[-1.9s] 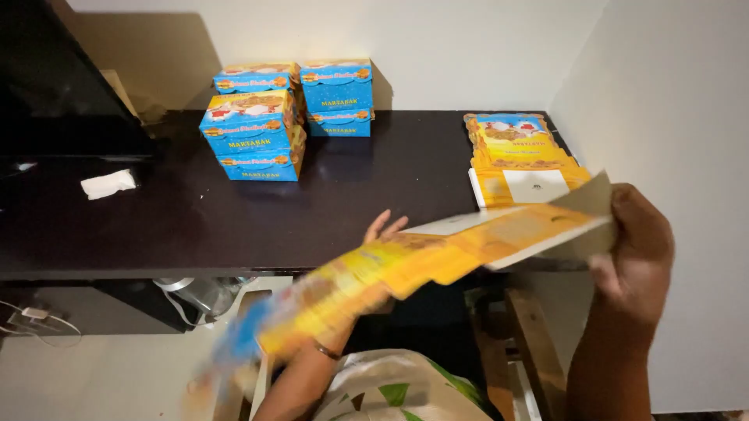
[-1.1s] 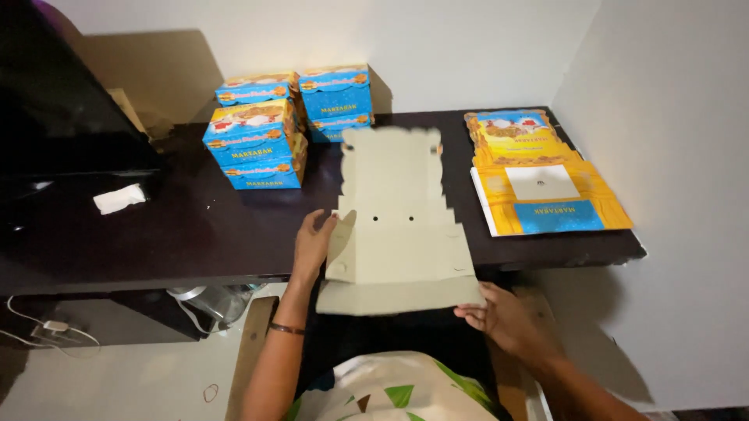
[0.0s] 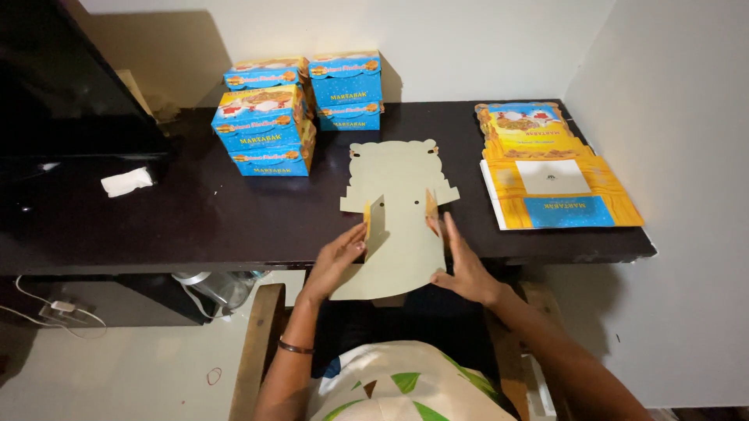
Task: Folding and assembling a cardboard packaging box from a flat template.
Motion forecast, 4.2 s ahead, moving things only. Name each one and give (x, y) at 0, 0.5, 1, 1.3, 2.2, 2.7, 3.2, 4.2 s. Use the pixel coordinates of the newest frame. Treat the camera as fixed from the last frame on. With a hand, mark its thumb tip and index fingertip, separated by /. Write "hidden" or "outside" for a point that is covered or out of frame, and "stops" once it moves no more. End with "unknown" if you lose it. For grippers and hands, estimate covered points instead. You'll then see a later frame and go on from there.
yellow and blue cardboard box template: (399, 220) (393, 214) (393, 213) (391, 215) (394, 218) (393, 218) (394, 205) (395, 204)
left hand: (366, 244)/(366, 222) (388, 264)/(379, 238) (386, 260)/(377, 231) (358, 248)/(356, 213) (329, 251)/(335, 234) (330, 273)/(345, 247) (342, 260)/(344, 251) (339, 253)/(344, 248)
right hand: (426, 280)/(447, 214) (414, 281)/(417, 228) (420, 278)/(420, 227) (437, 266)/(449, 215) (445, 277)/(447, 242) (457, 276)/(448, 247) (464, 256)/(456, 232) (469, 251)/(458, 243)

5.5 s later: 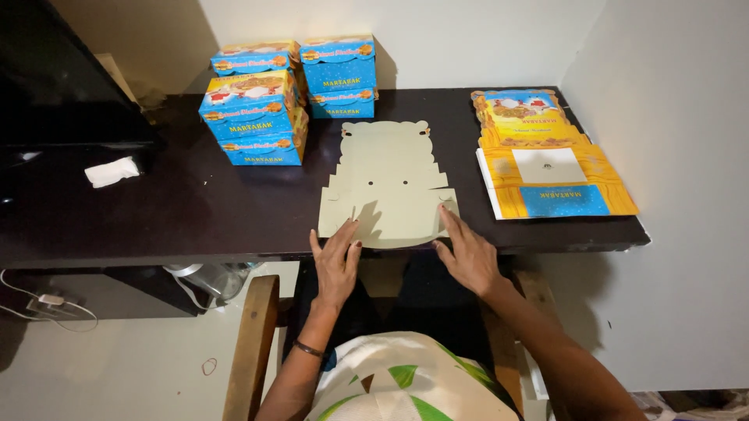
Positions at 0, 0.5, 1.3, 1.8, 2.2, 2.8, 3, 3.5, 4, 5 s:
yellow and blue cardboard box template: (389, 191) (387, 188) (388, 186) (389, 186) (388, 188) (386, 191) (381, 194) (376, 207) (374, 208) (403, 212)
left hand: (359, 242)/(358, 222) (362, 236)/(356, 211) (360, 221)/(357, 202) (361, 222)/(356, 202) (361, 242)/(346, 230) (328, 241)/(329, 242) (310, 242)/(311, 233) (286, 234)/(293, 218) (284, 222)/(290, 208) (325, 259)/(334, 260)
right hand: (437, 244)/(442, 205) (432, 234)/(433, 202) (434, 227)/(428, 198) (435, 230)/(430, 197) (446, 238)/(447, 208) (445, 248)/(437, 247) (429, 260)/(419, 260) (412, 278)/(401, 269) (420, 251)/(407, 238) (460, 230)/(442, 211)

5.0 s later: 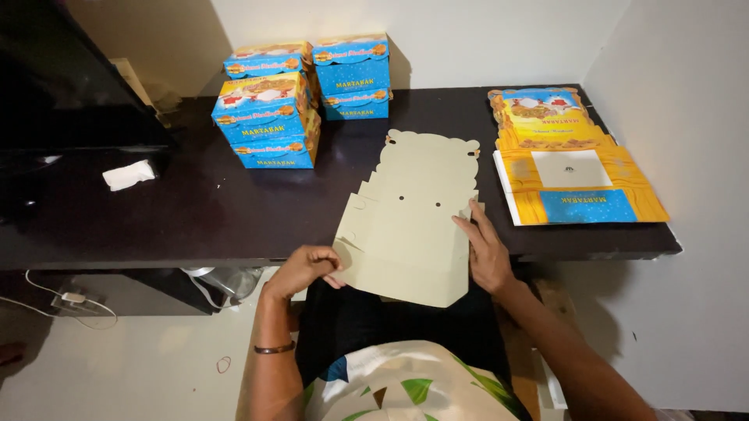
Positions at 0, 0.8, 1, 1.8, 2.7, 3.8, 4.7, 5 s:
left hand: (334, 266)/(344, 268) (336, 237)/(331, 210) (343, 244)/(355, 216) (396, 260)/(392, 241) (409, 262)/(396, 246) (371, 256)/(384, 233) (350, 252)/(366, 232) (348, 247)/(358, 232)
right hand: (474, 237)/(455, 217) (471, 245)/(477, 210) (467, 250)/(464, 215) (449, 250)/(439, 232) (465, 237)/(460, 221) (472, 239)/(471, 231) (476, 245)/(470, 237) (478, 234)/(470, 229)

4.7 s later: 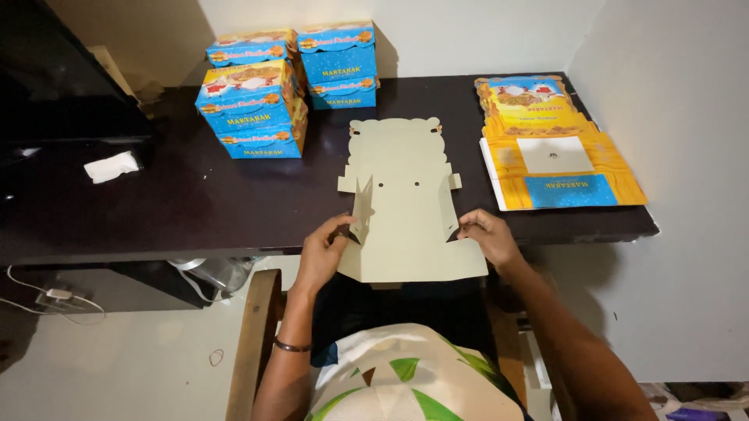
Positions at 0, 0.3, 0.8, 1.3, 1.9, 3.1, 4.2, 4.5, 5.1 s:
left hand: (340, 238)/(355, 218) (338, 234)/(348, 219) (333, 236)/(342, 223) (341, 234)/(348, 221) (334, 234)/(340, 222) (339, 228)/(342, 221) (336, 234)/(338, 226) (340, 236)/(343, 229) (345, 232)/(345, 223)
right hand: (465, 230)/(459, 222) (466, 219)/(458, 214) (460, 225)/(457, 218) (469, 224)/(461, 213) (471, 228)/(461, 218) (354, 265)/(356, 244) (387, 230)/(388, 233) (383, 228)/(385, 225) (365, 217)/(374, 221)

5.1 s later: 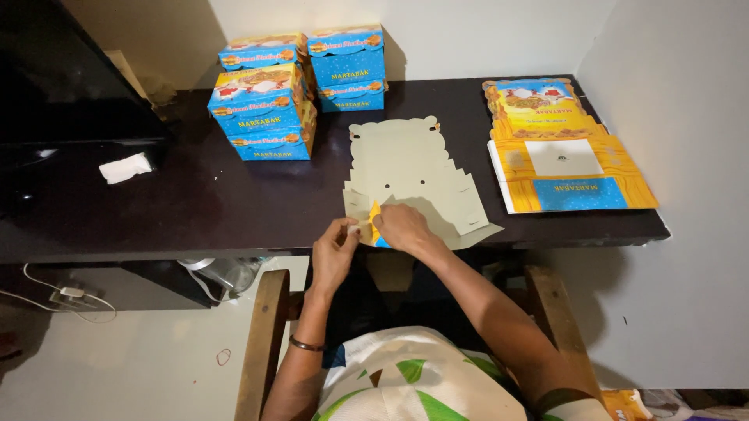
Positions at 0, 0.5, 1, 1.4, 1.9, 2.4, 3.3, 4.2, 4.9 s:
left hand: (354, 233)/(355, 224) (348, 234)/(353, 222) (348, 234)/(353, 222) (347, 233)/(350, 220) (354, 229)/(354, 213) (341, 224)/(340, 211) (441, 267)/(442, 256) (428, 244)/(423, 241) (440, 238)/(435, 239)
right hand: (374, 219)/(383, 222) (381, 216)/(387, 216) (380, 218)/(382, 216) (368, 217)/(372, 216) (372, 223)/(367, 211) (369, 217)/(364, 202) (356, 223)/(364, 218) (464, 209)/(475, 180) (465, 214)/(464, 192)

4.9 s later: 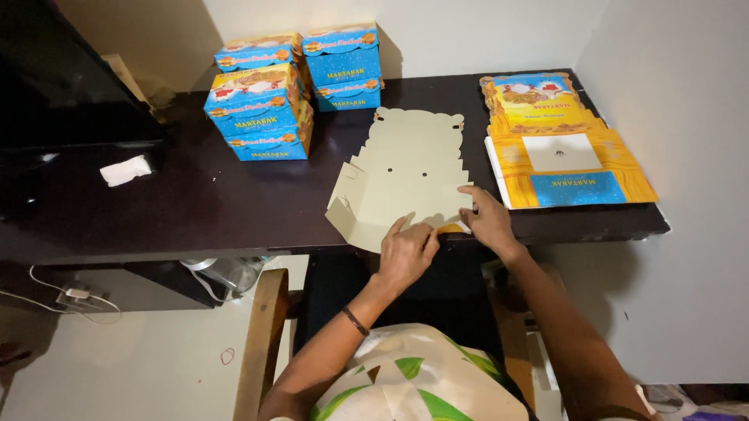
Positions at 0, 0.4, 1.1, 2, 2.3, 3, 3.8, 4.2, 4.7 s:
left hand: (435, 235)/(431, 236) (449, 238)/(447, 233) (445, 212)/(434, 218) (464, 189)/(442, 211) (466, 186)/(443, 211) (369, 218)/(365, 202) (356, 203)/(347, 189) (355, 201)/(348, 189) (354, 204)/(358, 195)
right hand: (461, 211)/(460, 189) (462, 210)/(458, 191) (461, 211)/(457, 194) (451, 216)/(451, 182) (440, 220)/(448, 196) stops

